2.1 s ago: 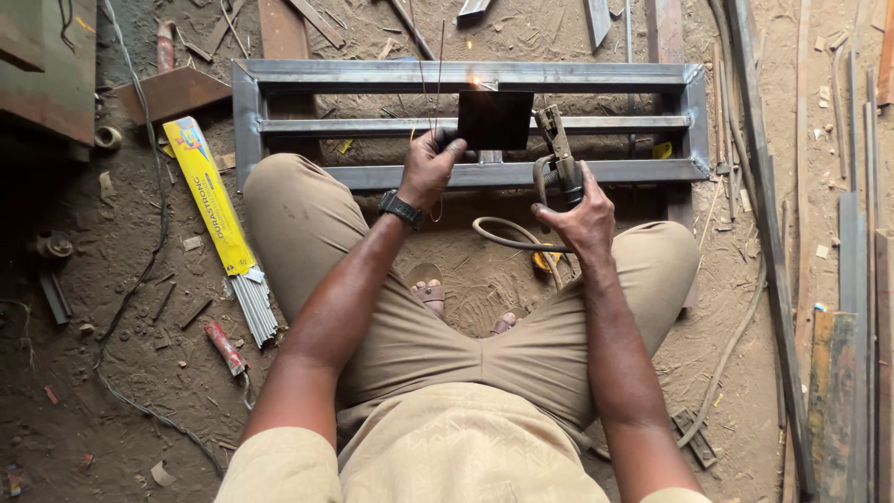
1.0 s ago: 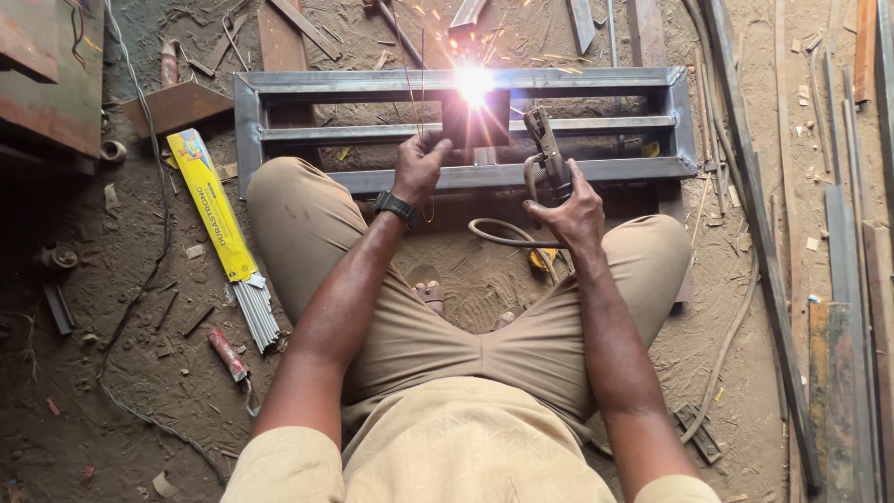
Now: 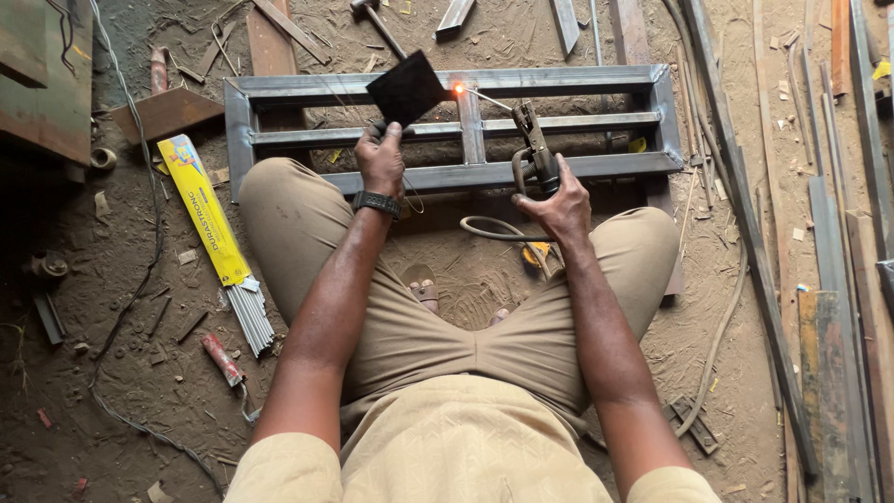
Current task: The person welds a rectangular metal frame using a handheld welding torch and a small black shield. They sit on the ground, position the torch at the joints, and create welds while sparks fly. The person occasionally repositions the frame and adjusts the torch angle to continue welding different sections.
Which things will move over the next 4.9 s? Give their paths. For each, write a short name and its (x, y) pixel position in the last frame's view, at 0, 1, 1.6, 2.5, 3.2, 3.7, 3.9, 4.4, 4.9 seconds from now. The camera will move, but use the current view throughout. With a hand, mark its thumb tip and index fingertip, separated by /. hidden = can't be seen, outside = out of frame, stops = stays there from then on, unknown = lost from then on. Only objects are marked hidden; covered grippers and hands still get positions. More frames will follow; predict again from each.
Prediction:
small black welding shield glass: (407, 89) (454, 118) (462, 117) (453, 106) (461, 115) (417, 90) (439, 94) (466, 114) (452, 104)
left hand: (394, 125)/(392, 121) (437, 141)/(445, 136) (437, 138)/(438, 138) (428, 133)/(429, 128) (436, 138)/(441, 135) (403, 123)/(401, 120) (417, 126)/(417, 122) (440, 138)/(443, 136) (428, 133)/(431, 130)

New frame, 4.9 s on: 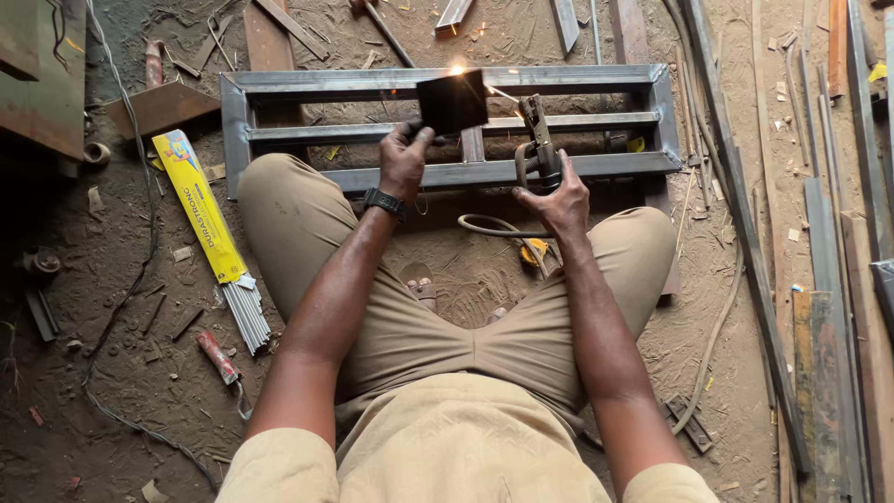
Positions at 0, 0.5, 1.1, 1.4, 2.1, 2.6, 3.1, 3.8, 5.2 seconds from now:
small black welding shield glass: (453, 102) (424, 93) (469, 114) (466, 112) (451, 103) (471, 118) (426, 88) (475, 110) (468, 109)
left hand: (429, 131)/(431, 128) (409, 125)/(407, 122) (443, 139)/(446, 136) (441, 136)/(445, 135) (426, 135)/(428, 131) (446, 141)/(450, 139) (407, 123)/(406, 118) (445, 134)/(446, 136) (440, 134)/(442, 130)

